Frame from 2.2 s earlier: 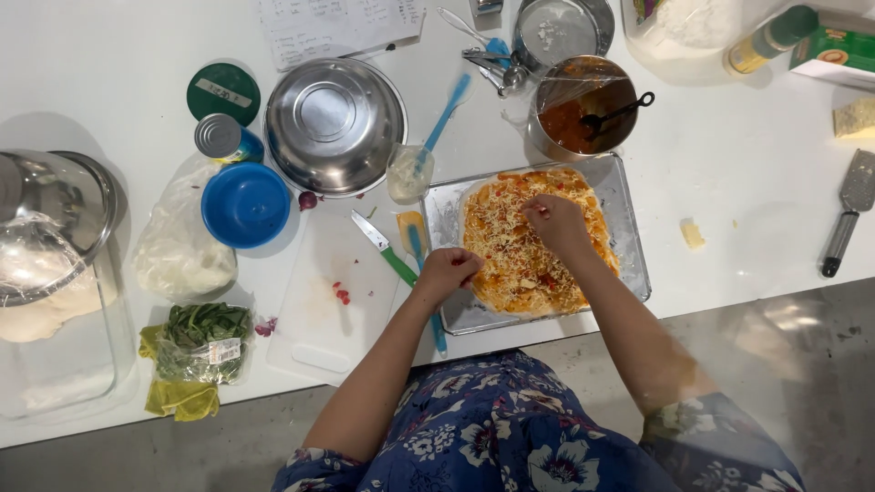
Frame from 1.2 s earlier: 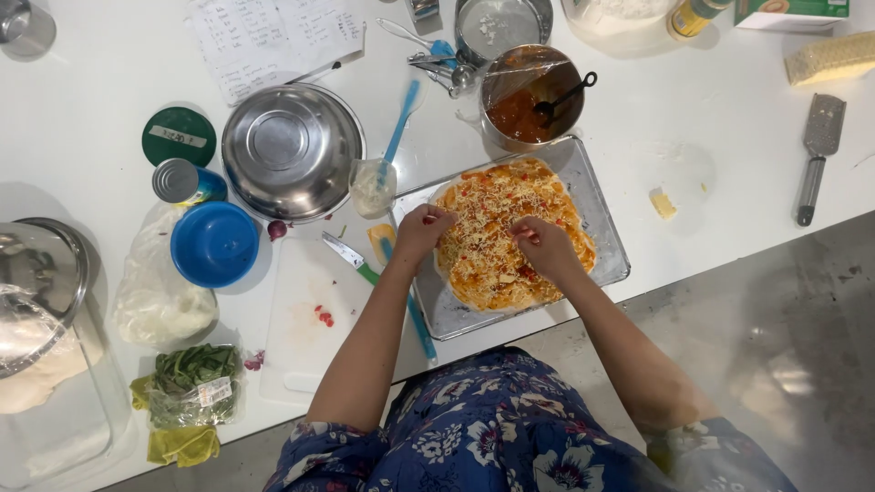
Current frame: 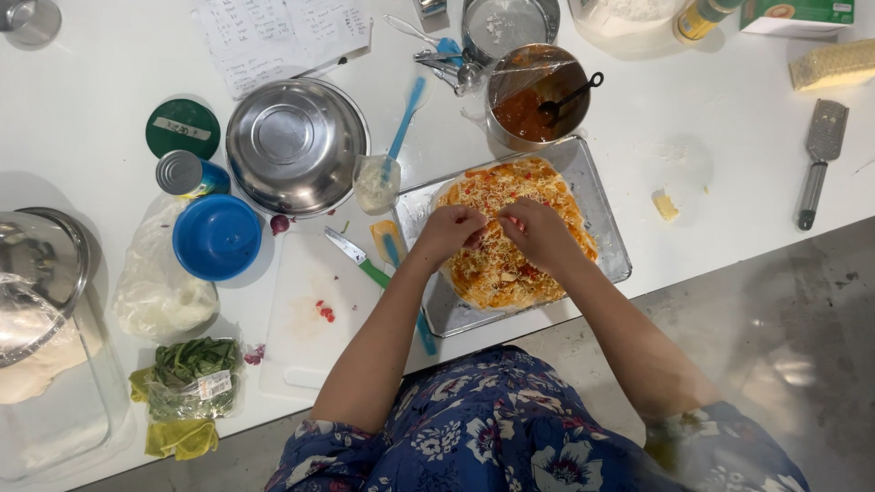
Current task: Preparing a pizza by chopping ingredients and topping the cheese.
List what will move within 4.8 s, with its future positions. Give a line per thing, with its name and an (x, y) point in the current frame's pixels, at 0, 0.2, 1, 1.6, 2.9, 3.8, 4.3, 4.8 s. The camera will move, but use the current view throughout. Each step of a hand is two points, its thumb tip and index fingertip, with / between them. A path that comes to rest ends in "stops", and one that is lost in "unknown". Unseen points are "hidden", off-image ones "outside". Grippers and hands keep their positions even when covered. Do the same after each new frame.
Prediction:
handful of chopped red pepper: (474, 238) (463, 242) (467, 245) (498, 247) (509, 227) (567, 236) (527, 249) hidden
left hand: (482, 220)/(483, 227) (470, 227)/(473, 229) (474, 231)/(475, 226) (501, 232)/(516, 232) (513, 211)/(517, 215) (570, 217)/(578, 220) (528, 233)/(537, 236) (507, 243)/(508, 244)
right hand: (502, 223)/(503, 221) (519, 221)/(519, 214) (535, 230)/(531, 222) (521, 244)/(520, 232) (603, 212)/(598, 203) (627, 214)/(618, 206) (586, 233)/(575, 223) (578, 222)/(567, 209)

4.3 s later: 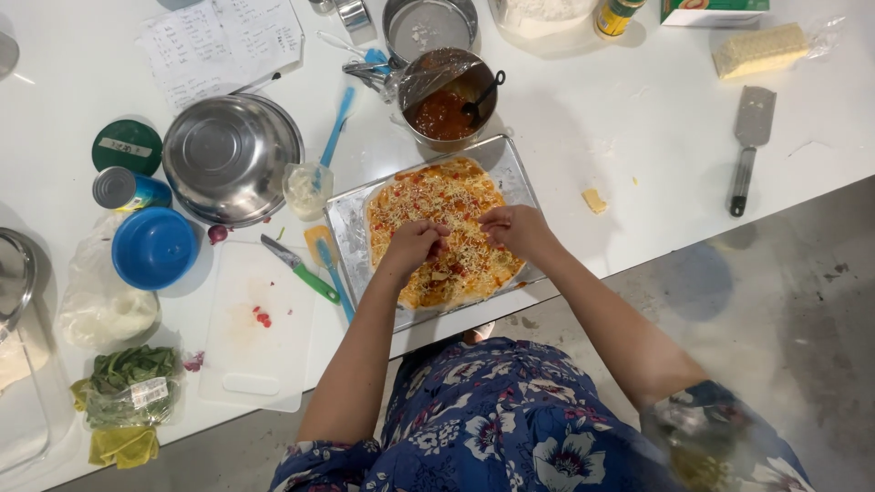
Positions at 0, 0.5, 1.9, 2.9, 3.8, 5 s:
handful of chopped red pepper: (436, 247) hidden (364, 306) (346, 329) (353, 344) (375, 314)
left hand: (436, 232)/(447, 235) (413, 241)/(417, 242) (369, 292)/(381, 292) (364, 308)/(363, 321) (366, 331)/(376, 327) (377, 301)/(382, 300)
right hand: (489, 231)/(480, 222) (479, 221)/(472, 209) (359, 307)/(356, 290) (352, 320)/(353, 311) (348, 344)/(347, 331) (419, 311)/(422, 304)

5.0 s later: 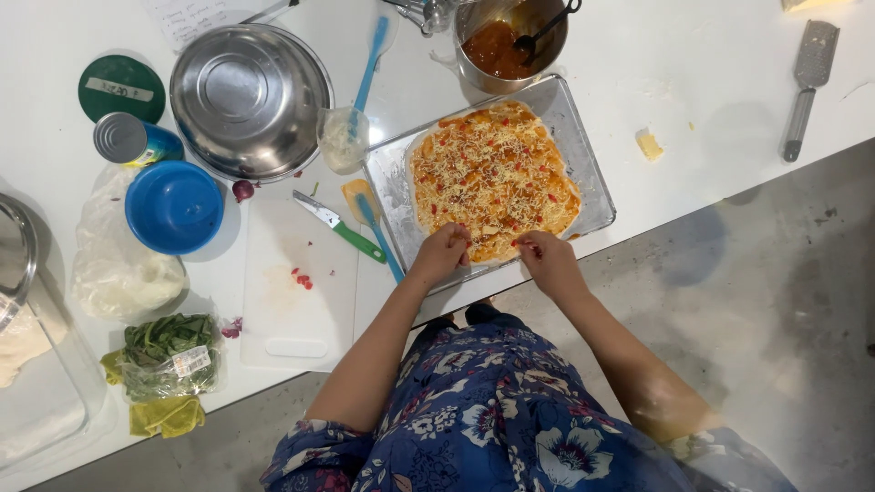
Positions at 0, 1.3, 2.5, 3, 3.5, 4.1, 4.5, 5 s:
handful of chopped red pepper: (462, 256) (478, 242) (485, 176) (485, 174) hidden hidden hidden hidden
left hand: (464, 242)/(467, 240) (475, 229)/(484, 223) (494, 178)/(494, 174) (491, 175)/(492, 171) (484, 159)/(479, 157) (534, 117)/(534, 112) (514, 97)/(524, 102) (532, 122)/(518, 91)
right hand: (520, 248)/(520, 241) (476, 247)/(478, 232) (557, 179)/(563, 176) (609, 173)/(600, 159) (608, 178)/(601, 168) (613, 181)/(604, 173) (605, 178)/(596, 172) (600, 166)/(584, 158)

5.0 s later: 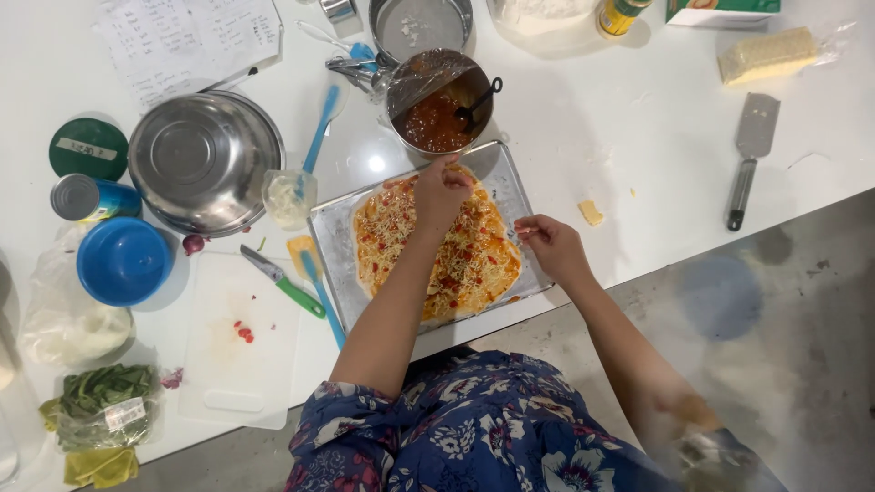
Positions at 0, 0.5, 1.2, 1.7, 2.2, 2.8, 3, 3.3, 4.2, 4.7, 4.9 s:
small pile of chopped red pepper: (243, 332) (243, 332) hidden hidden hidden (349, 312) (380, 307) (382, 304) (387, 297) (399, 283) (403, 278)
left hand: (471, 188)/(458, 157) (396, 234)/(405, 206) (213, 353)/(209, 331) (238, 350)/(238, 344) (235, 348)/(233, 345) (351, 319)/(353, 309) (378, 308)/(381, 304) (389, 296)/(389, 293) (395, 308)/(389, 300) (394, 297)/(390, 290) (410, 287)/(410, 274)
right hand: (533, 234)/(519, 225) (514, 228)/(504, 215) (315, 329)/(305, 320) (297, 361)/(292, 355) (281, 355)/(275, 345) (362, 325)/(360, 317) (407, 313)/(403, 310) (496, 289)/(483, 290) (530, 284)/(528, 285) (497, 265)/(492, 258) (483, 262)/(480, 257)

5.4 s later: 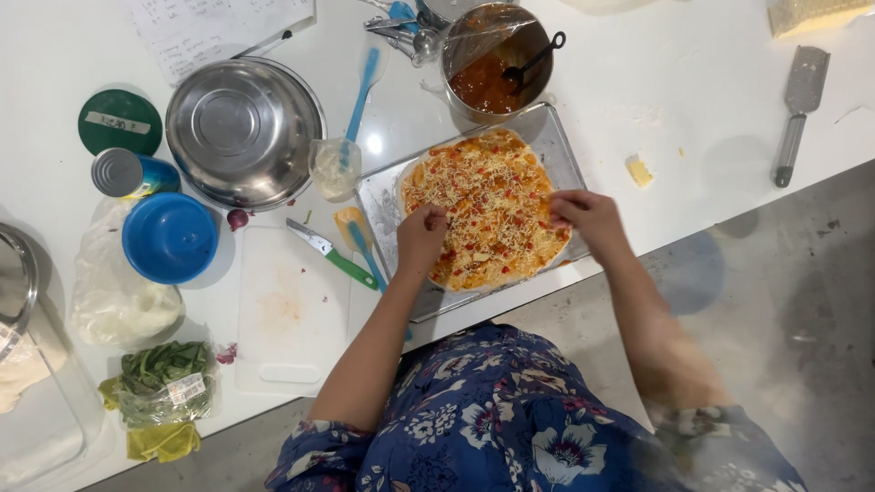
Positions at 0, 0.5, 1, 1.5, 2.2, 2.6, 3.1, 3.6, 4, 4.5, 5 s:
green-handled knife: (331, 253) (331, 253) (331, 253) (331, 253) (331, 253) (331, 253) (331, 253) (331, 253) (331, 253) (336, 264) (392, 286)
small red onion: (238, 217) (238, 217) (238, 217) (238, 217) (238, 217) (238, 217) (238, 217) (238, 217) (274, 233) (316, 250) (354, 266)
left hand: (444, 220)/(444, 215) (429, 235)/(428, 228) (412, 241)/(412, 230) (434, 214)/(426, 215) (470, 245)/(489, 212) (327, 302)/(326, 282) (288, 346)/(273, 320) (265, 271)/(262, 257) (267, 220)/(261, 212) unknown
right hand: (554, 205)/(550, 201) (572, 206)/(571, 201) (490, 208)/(486, 204) (469, 177)/(465, 171) (525, 215)/(531, 206) (456, 259)/(448, 236) (395, 299)/(386, 286) (362, 297)/(352, 284) (357, 282)/(349, 269) (353, 292)/(348, 266) (399, 319)/(406, 305)

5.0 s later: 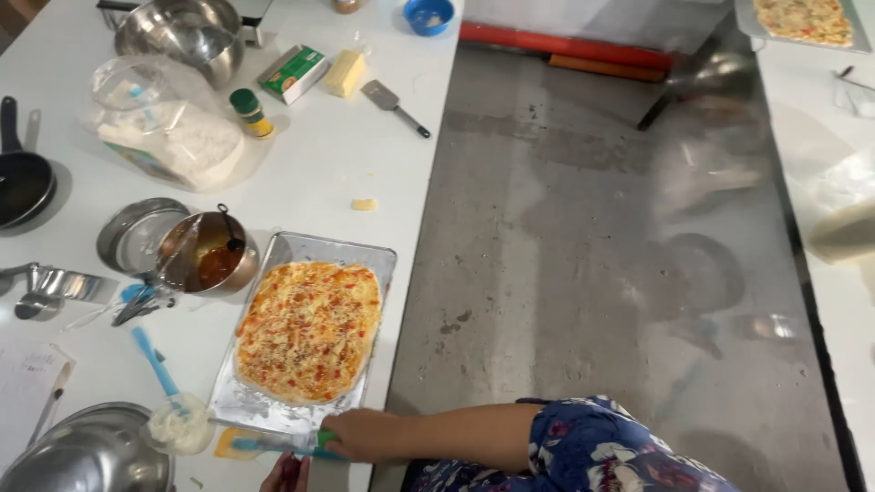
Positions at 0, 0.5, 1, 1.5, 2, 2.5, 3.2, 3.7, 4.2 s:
green-handled knife: (312, 440) (349, 387) (307, 464) outside outside outside (320, 473) (333, 481) outside
small red onion: (291, 467) (313, 426) outside outside outside outside outside outside outside
left hand: (277, 463)/(285, 455) (298, 439)/(311, 432) outside outside outside outside outside outside outside
right hand: (327, 452)/(326, 438) (367, 414)/(363, 396) outside outside outside outside outside outside outside

